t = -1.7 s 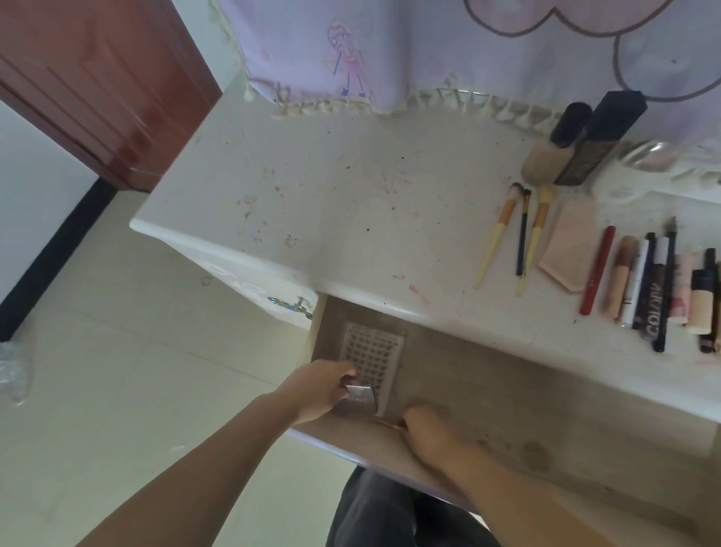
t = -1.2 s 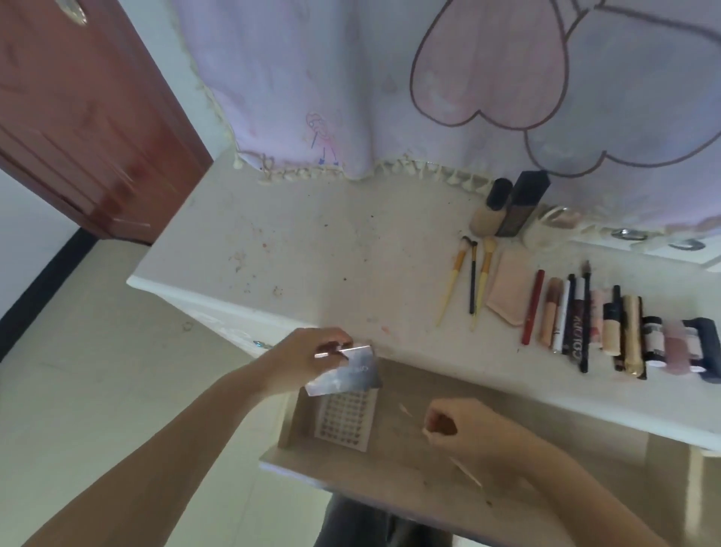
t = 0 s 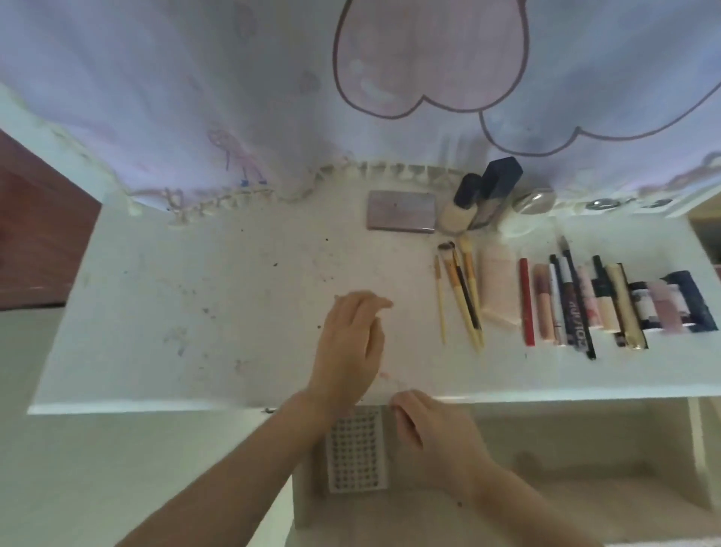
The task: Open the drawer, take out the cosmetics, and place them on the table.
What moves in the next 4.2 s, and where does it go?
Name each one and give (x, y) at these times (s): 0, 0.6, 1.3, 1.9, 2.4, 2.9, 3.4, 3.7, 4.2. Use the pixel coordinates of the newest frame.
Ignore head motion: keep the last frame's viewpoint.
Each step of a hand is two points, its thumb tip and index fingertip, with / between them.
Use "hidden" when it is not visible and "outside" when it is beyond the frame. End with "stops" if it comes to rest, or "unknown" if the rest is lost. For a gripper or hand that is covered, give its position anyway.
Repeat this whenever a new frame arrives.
false eyelash tray: (356, 450) (367, 461) (383, 306) (389, 311) stops
wooden drawer with lilac front: (513, 479) (513, 479) (513, 479) (513, 479) (513, 479) (511, 487) (516, 464) (509, 434) (520, 485)
left hand: (372, 319)/(383, 300) (335, 456)/(328, 443) (349, 292)/(339, 274) (365, 316)/(346, 289) (429, 541)/outside outside/(417, 537) (412, 451)/(408, 445) (403, 394)/(404, 401) (508, 304)/(510, 312)
right hand: (396, 415)/(391, 410) (387, 440)/(383, 443) (413, 284)/(417, 272) (441, 308)/(440, 278) (547, 534)/outside (562, 533)/(564, 528) (573, 463)/(563, 451) (569, 405)/(546, 402) (653, 296)/(641, 279)

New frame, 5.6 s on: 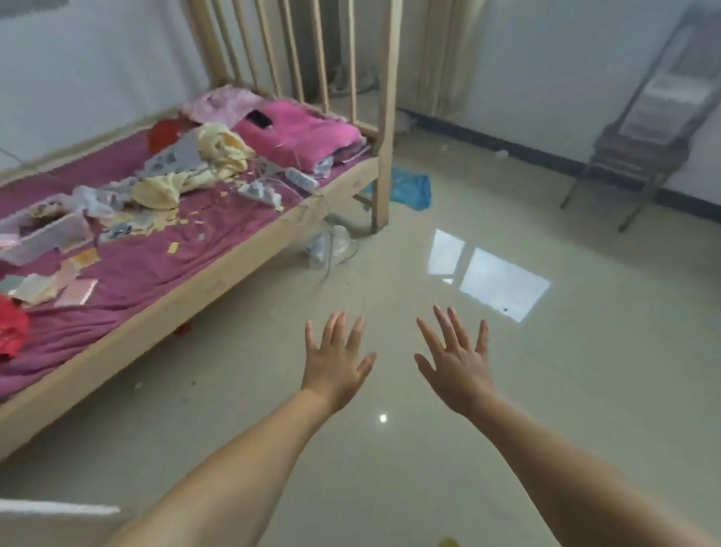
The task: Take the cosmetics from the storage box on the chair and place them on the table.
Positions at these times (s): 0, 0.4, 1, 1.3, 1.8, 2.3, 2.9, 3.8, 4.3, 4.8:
small pink blush and clear case: hidden hidden hidden hidden (674, 90) (674, 90) (674, 90) (672, 95) (640, 67) (592, 102)
small round eyeshadow pot: hidden hidden hidden hidden (671, 85) (671, 85) (671, 85) (675, 83) (652, 61) (597, 91)
left hand: (375, 349)/(360, 315) (561, 293)/(552, 264) (614, 160)/(612, 145) (655, 136)/(655, 124) (692, 97)/(686, 90) (697, 64)/(693, 59) (680, 70)/(684, 70) (661, 94)/(666, 91) (644, 64)/(637, 61) (600, 100)/(587, 98)
right hand: (414, 350)/(421, 318) (626, 314)/(625, 288) (661, 182)/(679, 164) (694, 158)/(713, 143) outside outside (705, 69)/(698, 66) (678, 85)/(671, 80) (659, 62)/(647, 59) (601, 91)/(588, 91)

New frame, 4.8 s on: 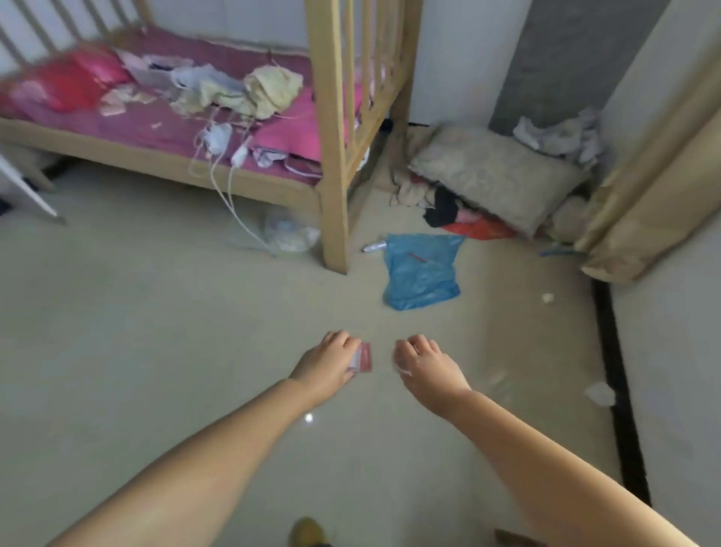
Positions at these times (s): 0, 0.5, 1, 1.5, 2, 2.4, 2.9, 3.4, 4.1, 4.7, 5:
small pink blush and clear case: (362, 358) (108, 313) outside outside outside outside outside outside outside stops
small round eyeshadow pot: (401, 360) (154, 293) (10, 246) outside outside outside outside outside outside stops
left hand: (354, 366)/(356, 341) (99, 322)/(97, 305) outside outside outside outside outside outside outside outside outside
right hand: (405, 369)/(398, 343) (163, 295)/(149, 282) (20, 245)/outside outside outside outside outside outside outside outside outside

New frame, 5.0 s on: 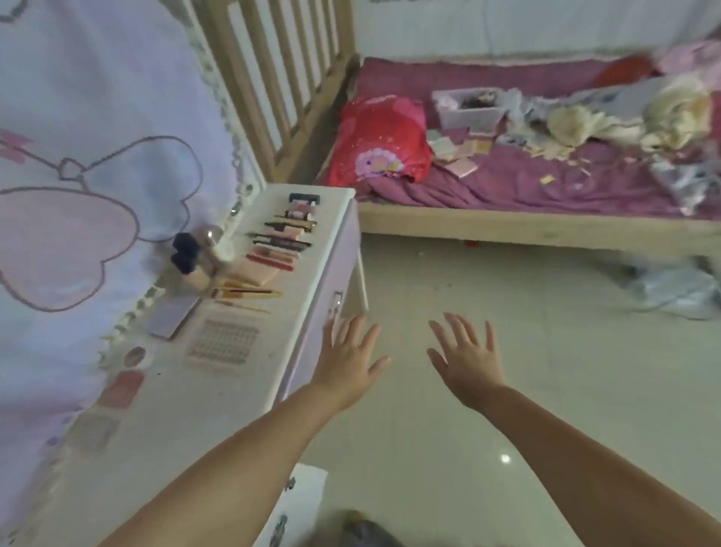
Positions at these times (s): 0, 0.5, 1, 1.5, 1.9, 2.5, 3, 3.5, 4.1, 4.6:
left hand: (389, 352)/(374, 322) outside outside unknown
right hand: (431, 346)/(439, 341) outside outside unknown

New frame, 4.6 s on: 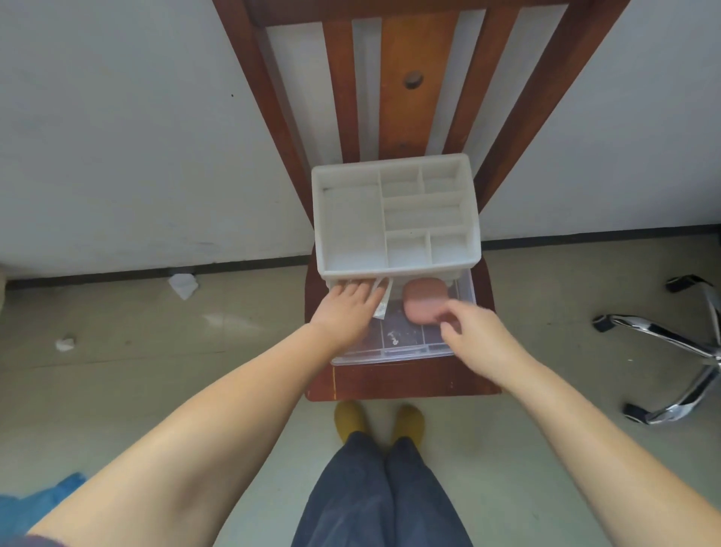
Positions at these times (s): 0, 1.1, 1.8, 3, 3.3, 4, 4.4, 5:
clear plastic organizer drawer: (400, 327) (407, 325) (399, 291) hidden hidden hidden hidden hidden
pink rounded compact: (425, 300) (437, 391) (419, 317) outside hidden hidden hidden hidden
clear square cosmetic case: (381, 299) (389, 402) (374, 324) outside hidden hidden hidden hidden
left hand: (368, 314)/(383, 272) (398, 425)/(388, 352) (378, 342)/(364, 311) outside unknown
right hand: (445, 321)/(432, 313) (430, 412)/(434, 349) (409, 331)/(412, 284) outside unknown

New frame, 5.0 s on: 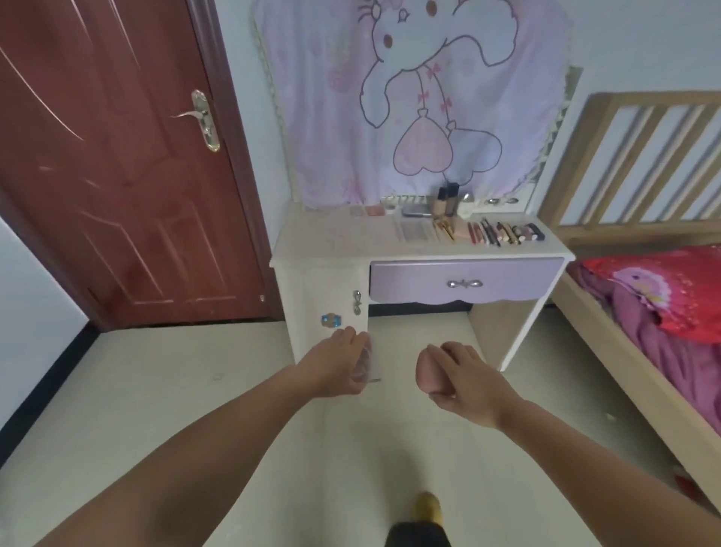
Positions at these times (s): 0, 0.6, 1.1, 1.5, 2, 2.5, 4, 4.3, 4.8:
pink rounded compact: (431, 371) (395, 229) (381, 218) (380, 219) hidden hidden hidden hidden hidden
clear square cosmetic case: (366, 361) (362, 235) (367, 220) (366, 222) hidden hidden hidden hidden hidden
left hand: (364, 374)/(365, 347) (364, 242)/(360, 226) (363, 223)/(365, 217) (364, 226)/(366, 215) (435, 172)/(439, 167) (514, 322)/(538, 319) unknown
right hand: (429, 393)/(428, 343) (395, 237)/(392, 216) (381, 223)/(379, 209) (381, 223)/(380, 209) (448, 179)/(461, 181) (524, 359)/(546, 387) unknown

